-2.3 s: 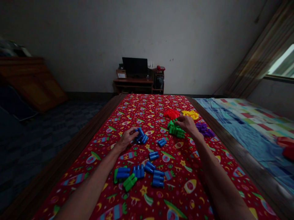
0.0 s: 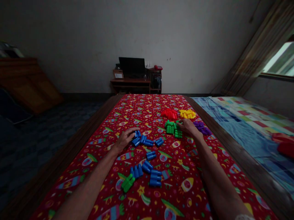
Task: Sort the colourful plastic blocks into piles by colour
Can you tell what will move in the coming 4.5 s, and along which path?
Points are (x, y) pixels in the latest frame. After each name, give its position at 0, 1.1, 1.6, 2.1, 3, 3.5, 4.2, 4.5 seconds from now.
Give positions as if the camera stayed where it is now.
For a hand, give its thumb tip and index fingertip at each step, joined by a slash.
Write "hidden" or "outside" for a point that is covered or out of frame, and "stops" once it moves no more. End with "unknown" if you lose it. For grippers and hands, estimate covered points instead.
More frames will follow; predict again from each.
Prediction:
green plastic block: (128, 182) (128, 182) (158, 142) (174, 120) hidden hidden hidden hidden
blue plastic block: (137, 134) (137, 134) (137, 136) (137, 135) (137, 135) (137, 134) (141, 139) (142, 139)
blue two-peg block: (136, 142) (136, 142) (136, 142) (136, 142) (136, 142) (136, 142) (133, 148) (134, 148)
right hand: (178, 123)/(179, 126) (170, 116)/(170, 122) (125, 186)/(122, 186) (172, 120)/(171, 116) (181, 139)/(183, 139) (173, 140)/(175, 144) (174, 117)/(175, 125) (172, 120)/(174, 128)

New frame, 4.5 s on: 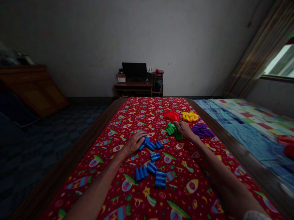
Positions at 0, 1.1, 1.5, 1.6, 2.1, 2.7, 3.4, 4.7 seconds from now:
blue two-peg block: (159, 145) (190, 145) (198, 145) (199, 145) (203, 147) (203, 147) hidden hidden
blue plastic block: (146, 141) (145, 143) (145, 142) (145, 142) (142, 141) (142, 141) (143, 139) (159, 145)
left hand: (144, 139)/(148, 136) (149, 146)/(150, 141) (148, 145)/(149, 140) (148, 144)/(149, 140) (146, 140)/(147, 137) (164, 144)/(162, 133) (142, 139)/(143, 134) (157, 148)/(158, 136)

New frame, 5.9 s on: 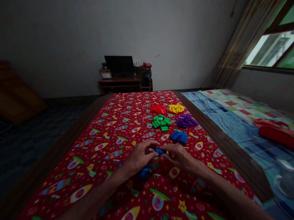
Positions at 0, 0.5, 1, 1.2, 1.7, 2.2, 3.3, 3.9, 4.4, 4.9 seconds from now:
blue two-peg block: (160, 152) (176, 136) hidden hidden hidden hidden hidden hidden hidden hidden
blue three-peg block: hidden (125, 167) (145, 150) (157, 146) (182, 137) hidden hidden hidden hidden hidden
blue two-peg block: (136, 162) (136, 162) (146, 157) hidden hidden hidden hidden hidden hidden hidden
blue three-peg block: (144, 172) (144, 172) (144, 172) (144, 172) (150, 163) (145, 156) (144, 156) (140, 155) (146, 156) (182, 138)
left hand: (157, 152)/(159, 146) (127, 171)/(136, 156) (148, 151)/(150, 137) (162, 152)/(161, 136) (148, 175)/(155, 162) (143, 163)/(151, 154) (144, 162)/(150, 155) (144, 158)/(146, 148) (149, 160)/(148, 146) (143, 153)/(146, 148)
right hand: (165, 155)/(158, 148) (178, 141)/(177, 141) (160, 160)/(154, 147) (162, 156)/(155, 146) (183, 138)/(188, 141) (196, 147)/(191, 147) (181, 139)/(178, 140) (178, 134)/(174, 130) (166, 148)/(160, 142) (179, 134)/(176, 135)

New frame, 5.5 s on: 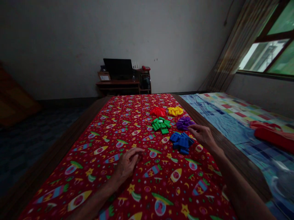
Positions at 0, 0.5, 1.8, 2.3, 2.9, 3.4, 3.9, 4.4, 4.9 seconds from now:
pile of red blocks: (158, 112) (158, 112) (158, 112) (158, 112) (158, 112) (158, 112) (149, 117) (136, 124) (133, 134)
pile of yellow blocks: (175, 111) (175, 111) (175, 111) (175, 111) (175, 111) (173, 112) (161, 116) (145, 122) (146, 123)
pile of purple blocks: (185, 123) (185, 123) (185, 123) (185, 123) (157, 125) (151, 129) (151, 129) (151, 129) (153, 134)
pile of green blocks: (161, 125) (161, 125) (161, 125) (161, 125) (148, 126) (142, 131) (142, 131) (142, 131) (136, 147)
pile of blue blocks: (181, 142) (181, 142) (181, 142) (181, 142) (176, 150) (172, 155) (172, 155) (172, 155) (180, 155)
right hand: (190, 128)/(187, 129) (203, 116)/(198, 121) (199, 117)/(195, 120) (198, 116)/(191, 116) (161, 114)/(154, 119) (178, 101)/(174, 106) unknown

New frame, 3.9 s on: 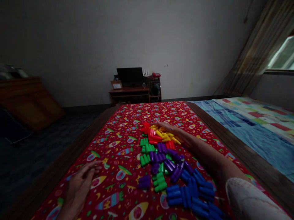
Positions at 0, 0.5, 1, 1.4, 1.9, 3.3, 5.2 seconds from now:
pile of red blocks: (160, 134) (145, 146) (140, 165) (140, 165) hidden hidden hidden
pile of yellow blocks: (177, 133) (157, 142) (158, 144) (142, 153) (142, 153) hidden hidden
pile of purple blocks: (165, 161) (165, 161) (169, 173) (159, 184) hidden hidden hidden
pile of green blocks: (149, 157) (149, 157) (143, 184) (142, 180) (145, 188) hidden hidden
pile of blue blocks: (193, 193) (193, 193) (207, 197) (190, 166) hidden hidden hidden
heap of multicoloured blocks: hidden hidden hidden hidden (151, 173) (120, 167) (118, 162)
left hand: (97, 168)/(99, 164) (97, 168)/(101, 164) outside/(189, 204) (201, 206)/(201, 195) (143, 181)/(148, 164) (120, 205)/(112, 166) (117, 164)/(107, 144)

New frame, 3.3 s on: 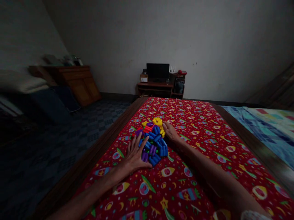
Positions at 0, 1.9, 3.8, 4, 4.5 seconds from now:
heap of multicoloured blocks: (152, 141) (151, 136) (157, 144) (162, 146) (164, 148)
left hand: (150, 165)/(147, 137) (151, 138)/(146, 122) (155, 116)/(158, 118) (171, 121)/(173, 123) (144, 161)/(140, 136)
right hand: (163, 122)/(161, 124) (153, 119)/(149, 121) (198, 126)/(193, 132) (205, 134)/(202, 140) (205, 135)/(201, 140)

